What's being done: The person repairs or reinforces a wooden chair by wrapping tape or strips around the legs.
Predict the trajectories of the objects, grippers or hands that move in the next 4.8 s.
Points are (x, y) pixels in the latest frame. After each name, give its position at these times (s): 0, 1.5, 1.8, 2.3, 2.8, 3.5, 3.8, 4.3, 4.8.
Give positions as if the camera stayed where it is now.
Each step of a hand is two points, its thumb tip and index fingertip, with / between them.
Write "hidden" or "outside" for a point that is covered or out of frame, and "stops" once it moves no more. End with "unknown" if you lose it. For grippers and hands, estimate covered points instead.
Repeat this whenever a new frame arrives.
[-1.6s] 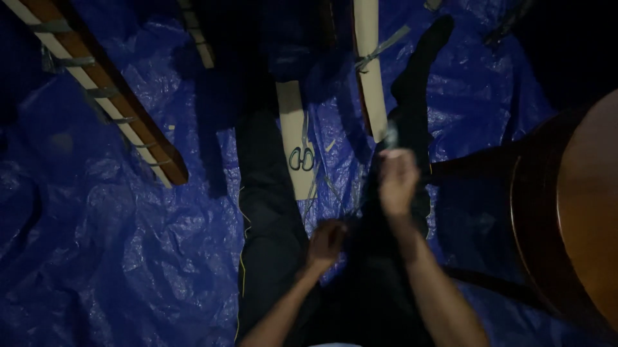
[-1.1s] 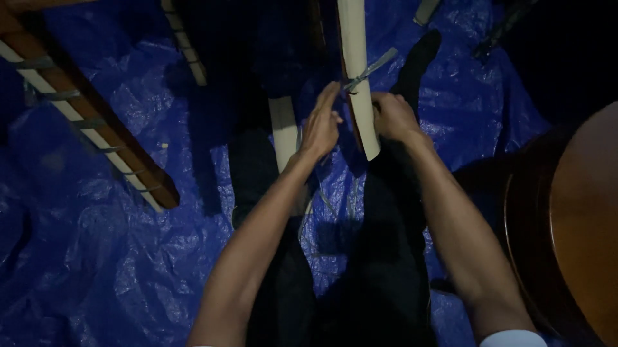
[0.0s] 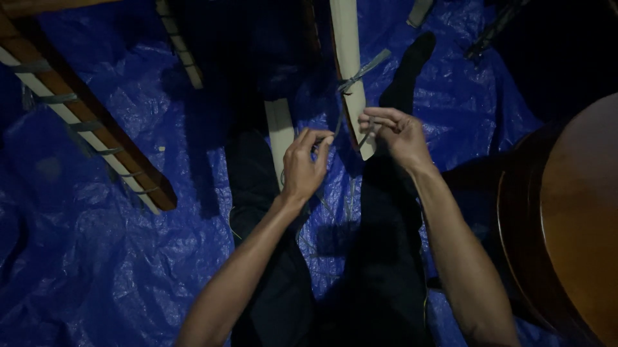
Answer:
grey plastic tie strip: (343, 118) (355, 120) (354, 123) (357, 110) (357, 111) (354, 114) (349, 116) (356, 110) (352, 114)
left hand: (329, 138)/(328, 133) (349, 110)/(342, 114) (351, 110)/(355, 120) (329, 111)/(333, 112) (319, 109)/(320, 112) (322, 109)/(327, 112) (331, 116)/(334, 117) (355, 113)/(353, 107) (338, 111)/(344, 106)
right hand: (374, 125)/(366, 112) (363, 122)/(361, 111) (360, 124)/(360, 116) (386, 104)/(383, 110) (396, 95)/(389, 105) (373, 110)/(369, 112) (367, 105)/(364, 104) (362, 109)/(363, 112) (360, 110)/(360, 110)

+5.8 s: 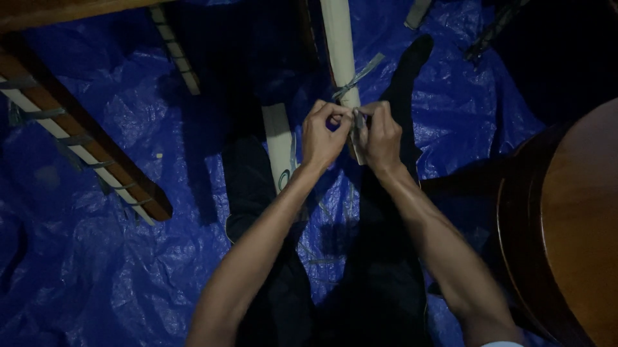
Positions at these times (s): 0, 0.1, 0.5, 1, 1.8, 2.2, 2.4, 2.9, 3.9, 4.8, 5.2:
grey plastic tie strip: hidden hidden hidden hidden hidden hidden hidden (318, 206) (317, 207) (344, 199) (369, 122)
left hand: (349, 113)/(346, 111) (348, 112)/(347, 109) (346, 116)/(354, 104) (348, 113)/(344, 108) (342, 111)/(337, 105) (295, 161)/(291, 158) (307, 208)/(307, 203) (305, 224)/(302, 216) (313, 223)/(318, 214) (327, 217)/(329, 214) (326, 123)/(330, 100)
right hand: (360, 112)/(366, 110) (360, 114)/(366, 110) (358, 118)/(363, 113) (362, 110)/(365, 110) (372, 108)/(372, 115) (381, 154)/(390, 147) (332, 210)/(329, 206) (324, 216)/(324, 215) (318, 210)/(319, 208) (361, 192)/(350, 193) (375, 120)/(374, 116)

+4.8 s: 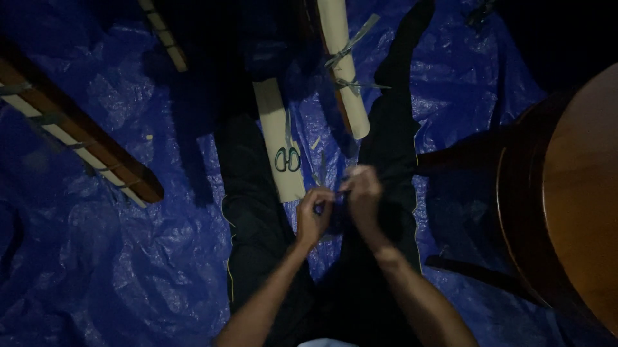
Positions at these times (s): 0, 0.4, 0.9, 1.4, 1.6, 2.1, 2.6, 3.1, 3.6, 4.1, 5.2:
grey plastic tie strip: (346, 179) (370, 97) (336, 98) (356, 113) (357, 120) (360, 111) (358, 105) (356, 109) (358, 103) (358, 102) (354, 105)
left hand: (328, 199)/(329, 195) (323, 98)/(327, 73) (321, 97)/(320, 97) (338, 123)/(335, 122) (348, 128)/(346, 127) (357, 108)/(350, 102) (343, 111)/(343, 110) (348, 104)/(340, 107) (349, 105)/(353, 105) (326, 100)/(328, 105) (353, 106)/(351, 101)
right hand: (363, 172)/(351, 173) (377, 93)/(376, 89) (379, 92)/(377, 92) (367, 107)/(363, 101) (363, 108)/(359, 101) (358, 110)/(352, 109) (363, 99)/(357, 107) (357, 115)/(356, 108) (370, 100)/(370, 97) (388, 91)/(385, 100) (355, 105)/(353, 97)

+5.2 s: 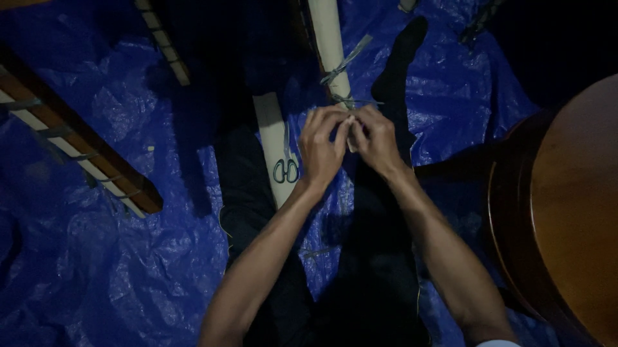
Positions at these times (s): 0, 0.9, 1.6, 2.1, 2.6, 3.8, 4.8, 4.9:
grey plastic tie strip: hidden hidden hidden hidden hidden (340, 190) (377, 157) (370, 132)
left hand: (349, 121)/(347, 116) (342, 116)/(346, 110) (352, 119)/(345, 114) (353, 116)/(358, 106) (350, 113)/(345, 110) (313, 219)/(313, 212) (309, 202)/(314, 197) (306, 173)/(310, 166)
right hand: (351, 120)/(349, 112) (356, 116)/(358, 118) (354, 122)/(359, 111) (357, 117)/(366, 114) (359, 119)/(360, 113) (326, 215)/(339, 200) (374, 154)/(376, 151) (377, 133)/(377, 132)

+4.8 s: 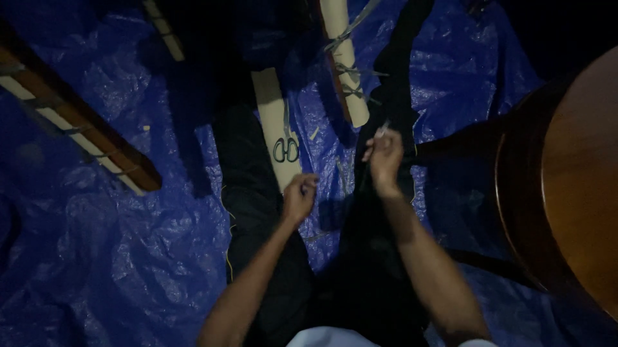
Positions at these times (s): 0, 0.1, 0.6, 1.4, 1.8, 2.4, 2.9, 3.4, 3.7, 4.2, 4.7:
grey plastic tie strip: (380, 137) (373, 110) (364, 95) (333, 100) (333, 98) (336, 104) (343, 118) (349, 114) (346, 114) (350, 115) (354, 105)
left hand: (310, 184)/(315, 179) (308, 154)/(312, 147) (335, 100)/(335, 91) (318, 106)/(317, 107) (311, 102)/(312, 102) (324, 125)/(320, 124) (338, 139)/(335, 138) (355, 111)/(349, 108) (331, 99)/(341, 92) (348, 104)/(350, 117) (322, 104)/(330, 107)
right hand: (377, 134)/(379, 131) (380, 112)/(380, 111) (367, 98)/(362, 90) (374, 102)/(370, 97) (382, 98)/(379, 93) (357, 119)/(353, 103) (352, 115)/(351, 109) (347, 121)/(340, 107) (348, 114)/(348, 112) (356, 115)/(355, 105) (381, 97)/(378, 104)

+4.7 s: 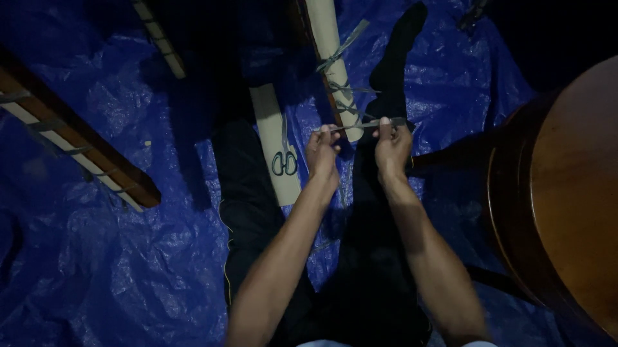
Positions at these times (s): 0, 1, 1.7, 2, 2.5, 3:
grey plastic tie strip: (357, 125) (349, 127) (349, 130) stops
left hand: (326, 126)/(334, 128) (321, 117)/(327, 124) (342, 122)/(336, 127) (342, 125)/(342, 130) (342, 127)/(345, 134) (342, 131)/(337, 132)
right hand: (384, 118)/(380, 124) (353, 127)/(362, 129) (357, 127)/(356, 132) (346, 143)/(336, 147) (348, 138)/(344, 140) (352, 136)/(344, 138)

